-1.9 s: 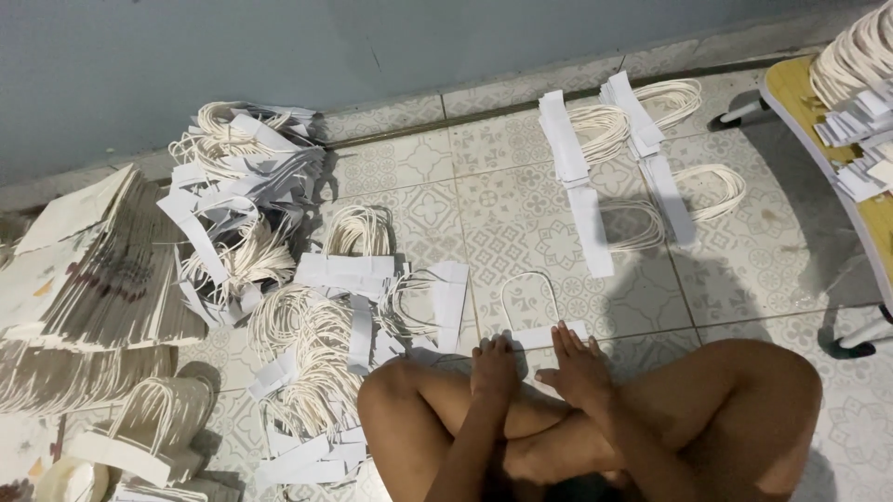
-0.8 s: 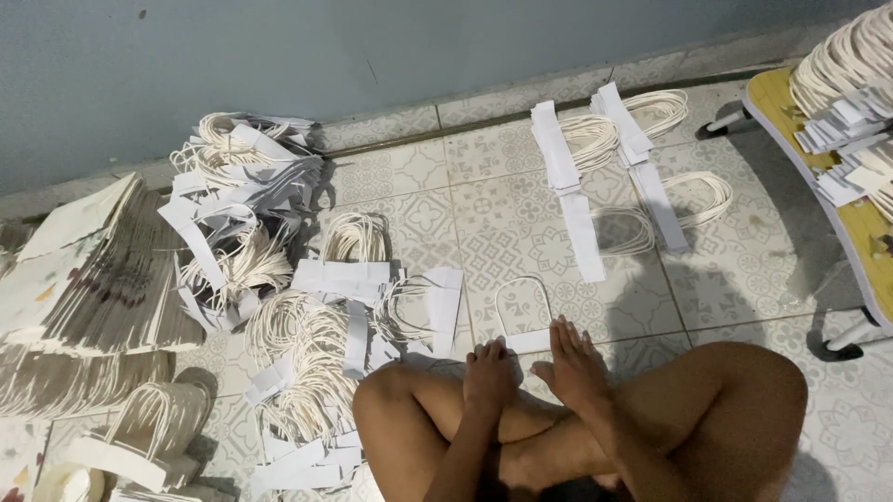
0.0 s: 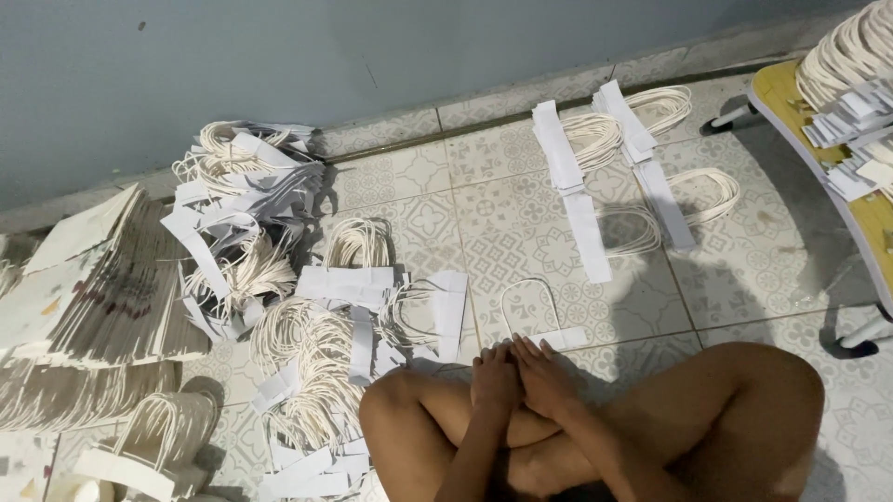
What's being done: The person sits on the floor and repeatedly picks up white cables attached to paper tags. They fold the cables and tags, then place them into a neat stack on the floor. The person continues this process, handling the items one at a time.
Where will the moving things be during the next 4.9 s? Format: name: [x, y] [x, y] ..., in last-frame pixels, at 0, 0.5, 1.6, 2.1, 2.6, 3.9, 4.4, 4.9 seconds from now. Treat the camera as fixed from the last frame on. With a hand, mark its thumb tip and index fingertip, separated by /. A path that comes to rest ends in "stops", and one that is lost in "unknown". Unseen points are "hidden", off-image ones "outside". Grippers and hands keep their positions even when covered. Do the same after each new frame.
right hand: [516, 382]/[509, 344] [529, 382]/[535, 336] [542, 369]/[573, 330] [528, 387]/[531, 343] [521, 383]/[512, 346] [553, 382]/[568, 334] [539, 377]/[552, 331] [535, 369]/[549, 322]

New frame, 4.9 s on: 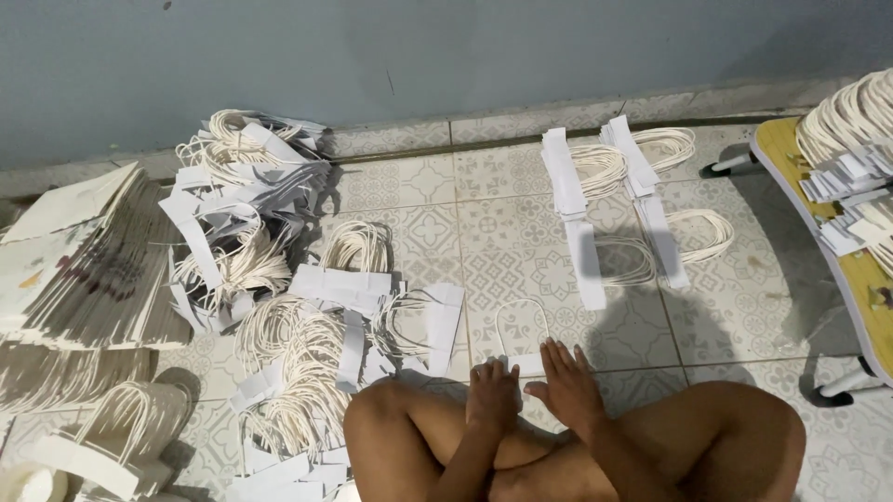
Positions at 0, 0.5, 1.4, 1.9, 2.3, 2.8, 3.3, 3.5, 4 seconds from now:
left hand: [515, 395]/[514, 366] [515, 415]/[514, 368] [514, 406]/[514, 362] [515, 400]/[515, 364] [516, 408]/[515, 364] [515, 404]/[515, 362] [518, 405]/[516, 360] [516, 408]/[516, 361] [514, 396]/[515, 362]
right hand: [524, 389]/[542, 344] [520, 368]/[539, 321] [546, 375]/[554, 328] [536, 390]/[545, 346] [529, 385]/[546, 333] [523, 361]/[542, 314] [524, 345]/[541, 300] [533, 356]/[541, 310] [548, 367]/[555, 328]

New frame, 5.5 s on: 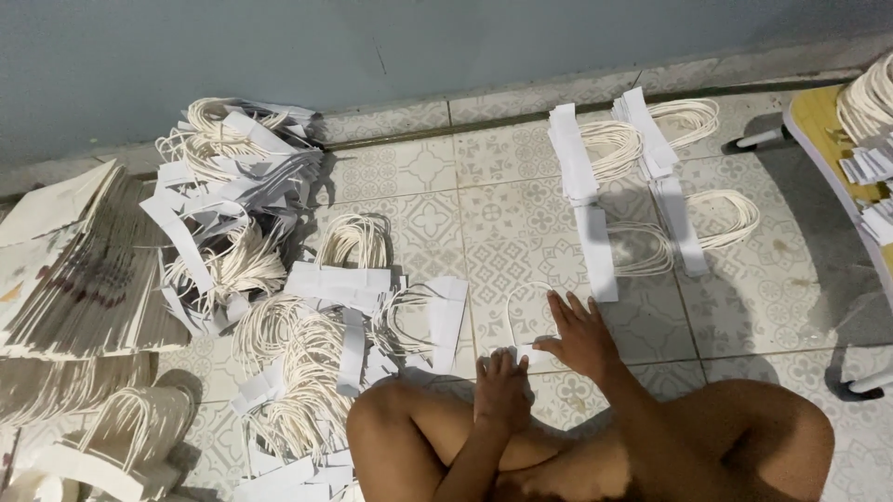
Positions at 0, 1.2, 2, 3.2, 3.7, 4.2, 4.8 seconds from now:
white cord handle with paper tag: [536, 353] [539, 347] [540, 349] [608, 247] [601, 254] stops
left hand: [525, 394]/[524, 357] [501, 372]/[502, 339] [493, 368]/[502, 351] [599, 199]/[611, 197] [597, 214]/[602, 214] [604, 209]/[607, 210] [525, 297]/[535, 289]
right hand: [534, 345]/[552, 294] [573, 364]/[568, 334] [578, 358]/[572, 345] [618, 284]/[621, 279] [608, 281]/[612, 281] [615, 276]/[616, 275] [599, 308]/[598, 303]

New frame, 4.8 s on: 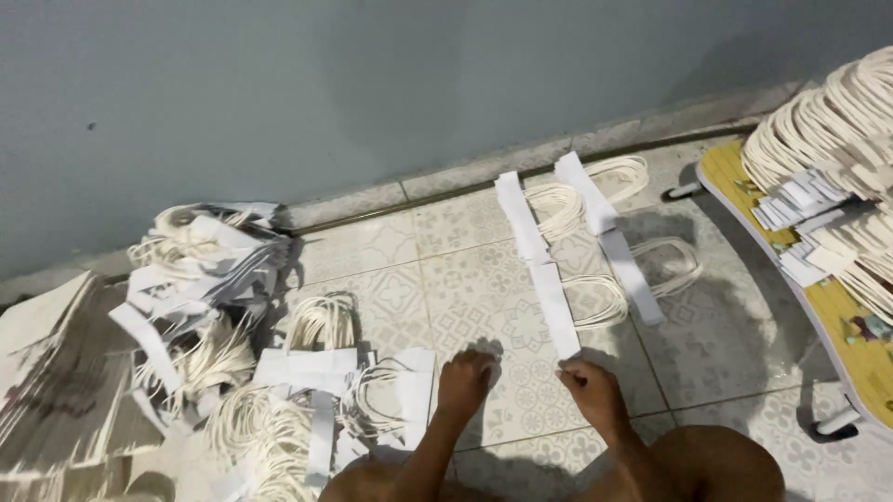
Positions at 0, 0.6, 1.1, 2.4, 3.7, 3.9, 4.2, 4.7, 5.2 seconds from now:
white cord handle with paper tag: [414, 396] [414, 396] [415, 395] [461, 397] [512, 425] [510, 425] [506, 427] [511, 419] [513, 420]
left hand: [485, 369]/[494, 359] [479, 444]/[472, 429] [435, 432]/[418, 418] [436, 437]/[432, 415] [487, 451]/[491, 421] [483, 453]/[486, 424] [477, 456]/[477, 432] [492, 464]/[484, 433] [486, 455]/[482, 444]
right hand: [559, 373]/[559, 367] [542, 436]/[554, 443] [497, 404]/[497, 396] [475, 406]/[465, 386] [527, 442]/[523, 417] [526, 441]/[522, 417] [520, 445]/[518, 415] [487, 478]/[484, 435] [492, 478]/[493, 429]

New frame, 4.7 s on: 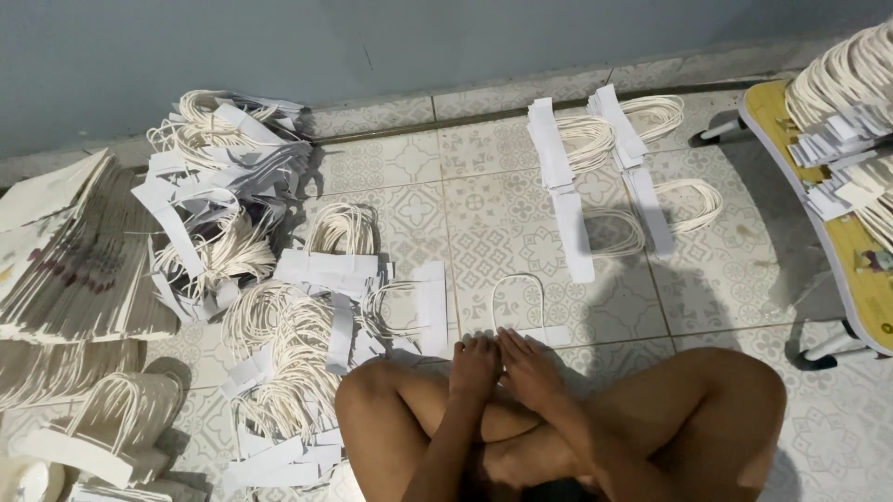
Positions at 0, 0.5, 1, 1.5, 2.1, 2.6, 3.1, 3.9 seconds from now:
right hand: [498, 378]/[497, 342] [500, 380]/[504, 339] [523, 376]/[545, 327] [527, 370]/[558, 327] [503, 383]/[508, 338] [496, 378]/[493, 334] [504, 378]/[510, 334] [542, 371]/[558, 325]

